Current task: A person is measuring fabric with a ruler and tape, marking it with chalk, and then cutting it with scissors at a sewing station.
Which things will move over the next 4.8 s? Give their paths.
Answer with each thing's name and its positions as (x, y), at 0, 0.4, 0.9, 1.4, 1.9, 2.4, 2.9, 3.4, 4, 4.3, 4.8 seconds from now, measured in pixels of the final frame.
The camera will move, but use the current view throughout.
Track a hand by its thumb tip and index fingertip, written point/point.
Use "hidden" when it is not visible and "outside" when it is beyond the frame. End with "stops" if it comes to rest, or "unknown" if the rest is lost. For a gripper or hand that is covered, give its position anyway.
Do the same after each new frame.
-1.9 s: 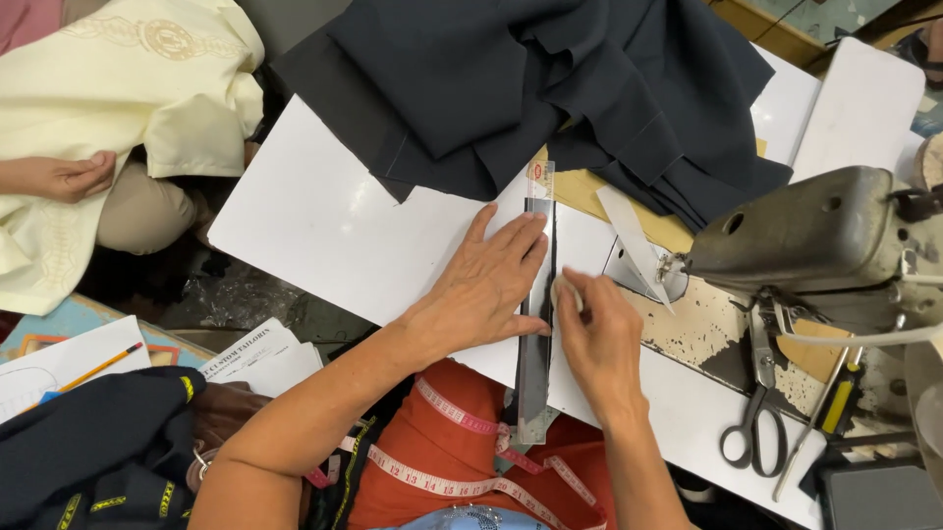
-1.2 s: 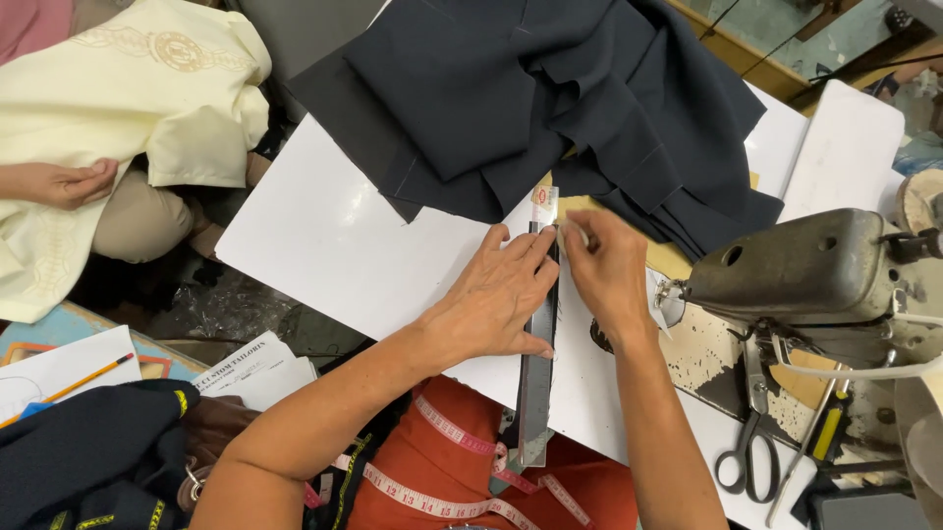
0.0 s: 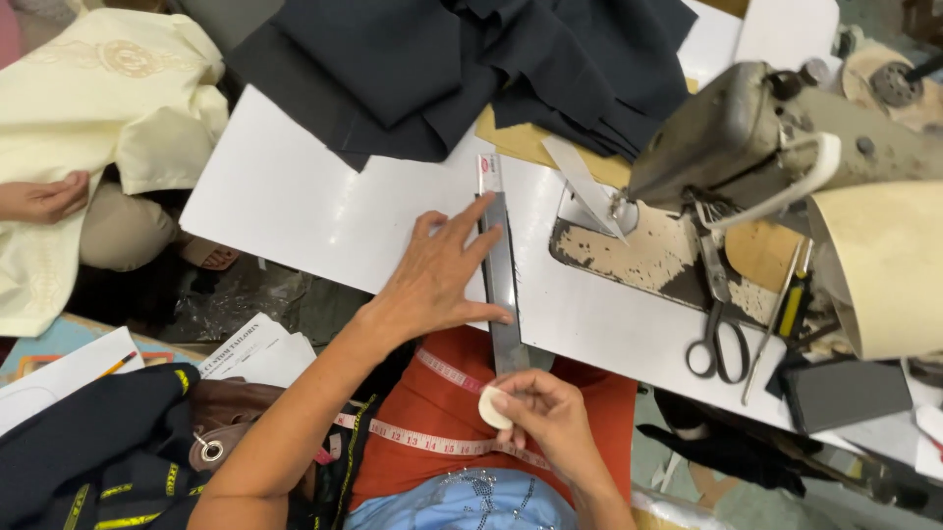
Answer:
clear plastic ruler: (501, 283) (560, 302) (768, 315) (765, 285) (760, 276) stops
round white tailor's chalk: (495, 408) (560, 440) (729, 402) (760, 328) stops
long narrow dark fabric strip: (501, 294) (502, 276) (515, 257) (507, 267) (518, 276) (482, 252) (494, 244) (499, 240) (499, 245) (498, 218) (433, 218)
tan paper pattern piece: (538, 144) (538, 144) (538, 144) (538, 144) (538, 144) (538, 144) (538, 144) (593, 126) (584, 124) (620, 69) (525, 22)
tapered white interfacing strip: (584, 184) (584, 184) (584, 184) (584, 184) (584, 184) (584, 184) (552, 185) (515, 256) (421, 430) stops
left hand: (510, 326)/(499, 233) (504, 322)/(509, 211) (511, 228)/(476, 181) (490, 211)/(489, 204) (516, 232)/(508, 185) (529, 149)/(515, 114) (509, 133)/(512, 156) (538, 99)/(533, 120) (533, 121)/(532, 130) (549, 57)/(545, 65) (447, 63)/(443, 83)
right hand: (496, 402)/(497, 401) (570, 438)/(569, 432) (740, 398)/(745, 390) (780, 312)/(787, 313) (515, 320)/(548, 264) (549, 239)/(571, 196) (541, 213)/(553, 199) (570, 180)/(556, 169) (573, 123)/(561, 127) (572, 140)/(578, 133) (564, 170)/(612, 145)

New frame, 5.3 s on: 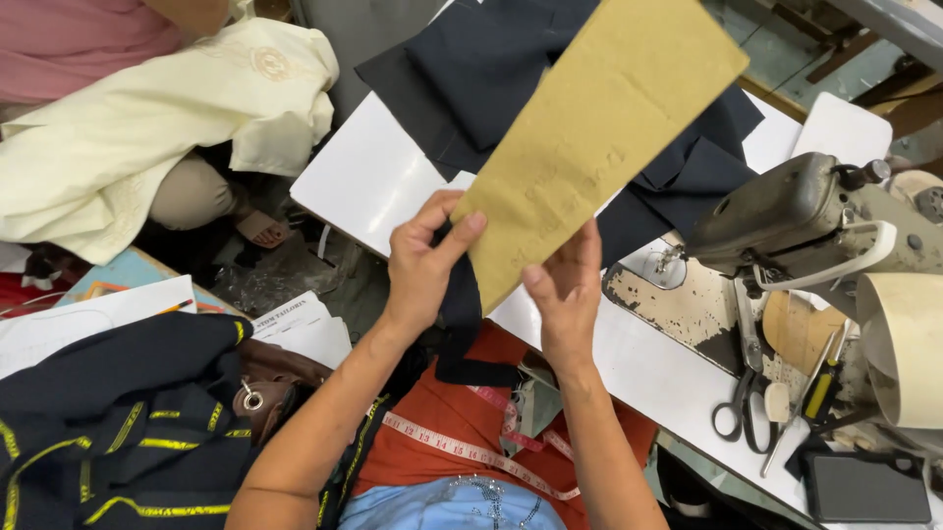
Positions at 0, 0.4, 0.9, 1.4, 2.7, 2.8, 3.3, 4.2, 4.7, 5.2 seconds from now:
long narrow dark fabric strip: (460, 317) (399, 344) (368, 341) hidden (442, 373) (445, 372) (436, 375) (424, 327) (322, 317) (320, 322)
tan paper pattern piece: (589, 140) (481, 251) (412, 307) (393, 312) (495, 313) (495, 311) (475, 315) (328, 304) (343, 268) (337, 276)
left hand: (485, 216)/(488, 221) (389, 256)/(397, 231) (361, 278)/(353, 262) (341, 303)/(337, 287) (403, 312)/(395, 298) (401, 311)/(394, 298) (371, 308)/(366, 296) (294, 316)/(284, 302) (312, 338)/(300, 339) (305, 342)/(294, 340)
right hand: (524, 263)/(575, 197) (460, 320)/(455, 308) (531, 367)/(500, 319) (458, 353)/(460, 336) (574, 318)/(581, 315) (575, 319)/(582, 317) (532, 342)/(536, 327) (415, 320)/(396, 302) (396, 286)/(396, 275) (384, 282)/(386, 279)

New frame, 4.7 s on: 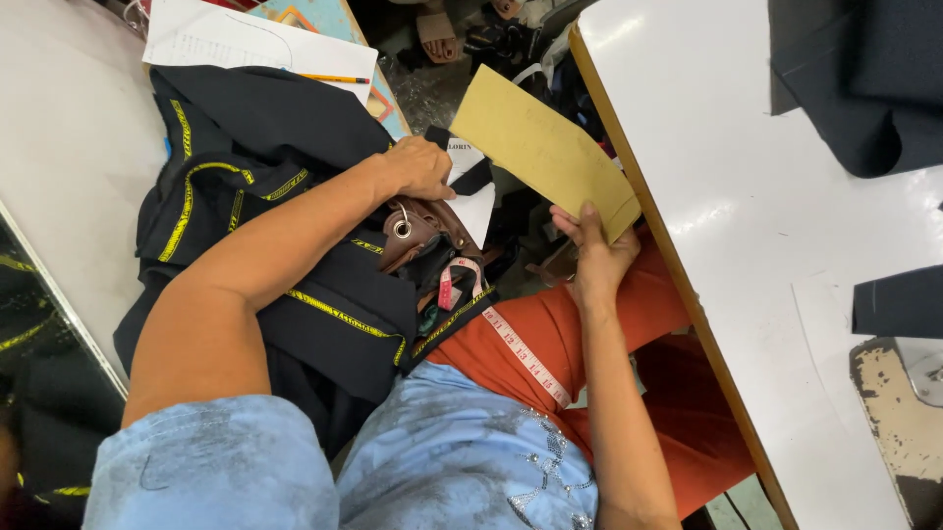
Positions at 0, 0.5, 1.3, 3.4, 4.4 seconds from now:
long narrow dark fabric strip: (469, 177) (462, 180) (456, 201) outside (785, 360)
tan paper pattern piece: (545, 150) (523, 153) (490, 167) (690, 293) (690, 293)
left hand: (450, 194)/(436, 186) (440, 192)/(428, 182) (430, 202)/(421, 195) outside (859, 220)/(928, 257)
right hand: (587, 204)/(591, 191) (566, 186)/(568, 183) (543, 186)/(538, 179) outside (670, 498)/(663, 481)

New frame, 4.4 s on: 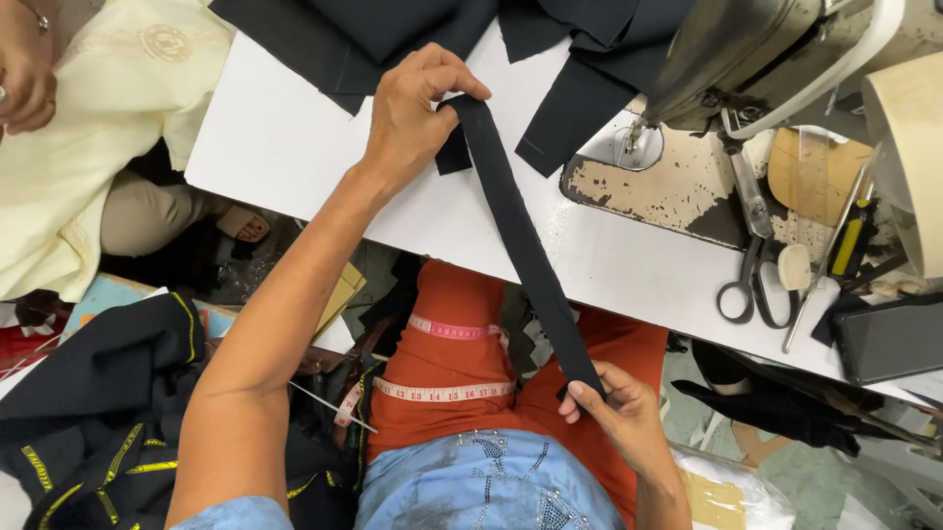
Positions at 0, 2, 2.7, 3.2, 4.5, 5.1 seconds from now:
clear plastic ruler: (812, 194) (812, 194) (812, 194) (812, 194) (834, 159) hidden
long narrow dark fabric strip: (516, 228) (506, 181) (508, 169) (515, 179) (499, 120) (498, 117)
right hand: (573, 386)/(565, 378) (533, 355)/(526, 369) (528, 358)/(517, 346) (584, 371)/(577, 366) (831, 187)/(843, 161) unknown

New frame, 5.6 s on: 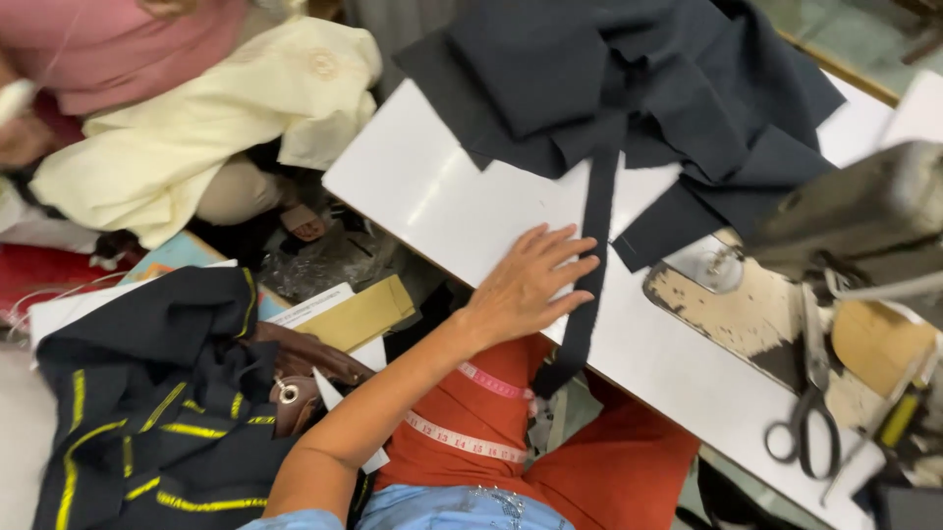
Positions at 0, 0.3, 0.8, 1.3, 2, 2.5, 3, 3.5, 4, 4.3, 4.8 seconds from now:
clear plastic ruler: hidden hidden (652, 425) (589, 350) (590, 339) (613, 431) (636, 519) (578, 389) (562, 382) (560, 369) (567, 360)
left hand: (591, 297)/(601, 261) (586, 297)/(599, 262) (586, 298)/(598, 271) (560, 302)/(591, 269) (567, 299)/(592, 261) (579, 295)/(608, 255) (573, 266)/(608, 236) (579, 249)/(598, 218) (584, 268)/(601, 236) stops

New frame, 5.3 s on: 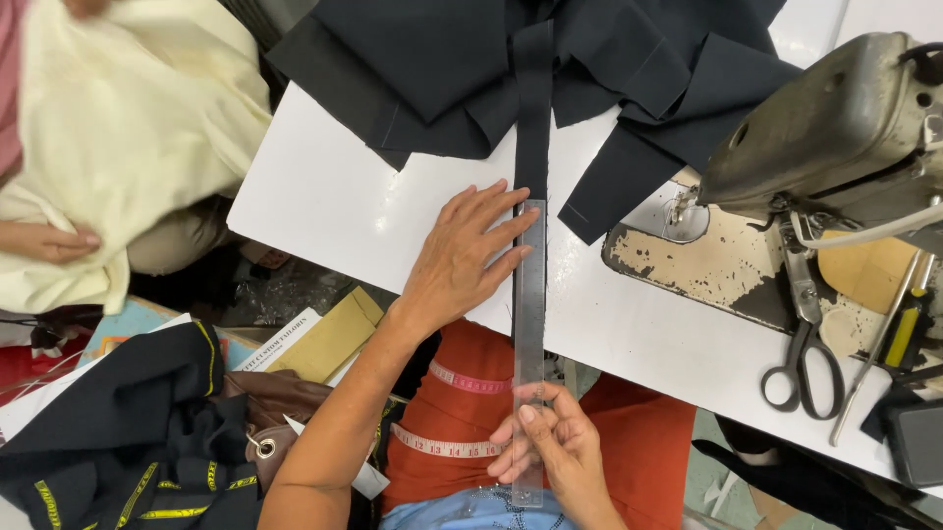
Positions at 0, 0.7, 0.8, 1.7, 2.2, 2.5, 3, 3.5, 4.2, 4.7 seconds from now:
clear plastic ruler: (529, 353) (529, 353) (529, 353) (545, 336) (553, 332) (544, 333) (539, 334) (535, 328) (535, 326) (545, 333)
round white tailor's chalk: (840, 330) (840, 330) (840, 330) (840, 330) (847, 311) (853, 316) (574, 284) (563, 289) (563, 241) (541, 404)
long narrow dark fabric strip: (532, 188) (531, 186) (530, 186) (553, 171) (558, 179) (546, 172) (539, 173) (534, 170) (536, 163) (545, 172)
left hand: (528, 248)/(537, 213) (528, 246)/(537, 211) (528, 246)/(537, 211) (541, 244)/(552, 206) (554, 300)/(562, 202) (551, 302)/(553, 203) (551, 302)/(544, 210) (546, 298)/(539, 207) (545, 301)/(539, 212) (552, 299)/(544, 199)
right hand: (525, 411)/(515, 397) (525, 407)/(513, 393) (525, 407)/(512, 392) (598, 409)/(589, 386) (852, 324)/(859, 302) (852, 318)/(864, 305) (576, 289)/(582, 262) (561, 293)/(569, 266) (564, 245)/(568, 223) (548, 407)/(545, 379)

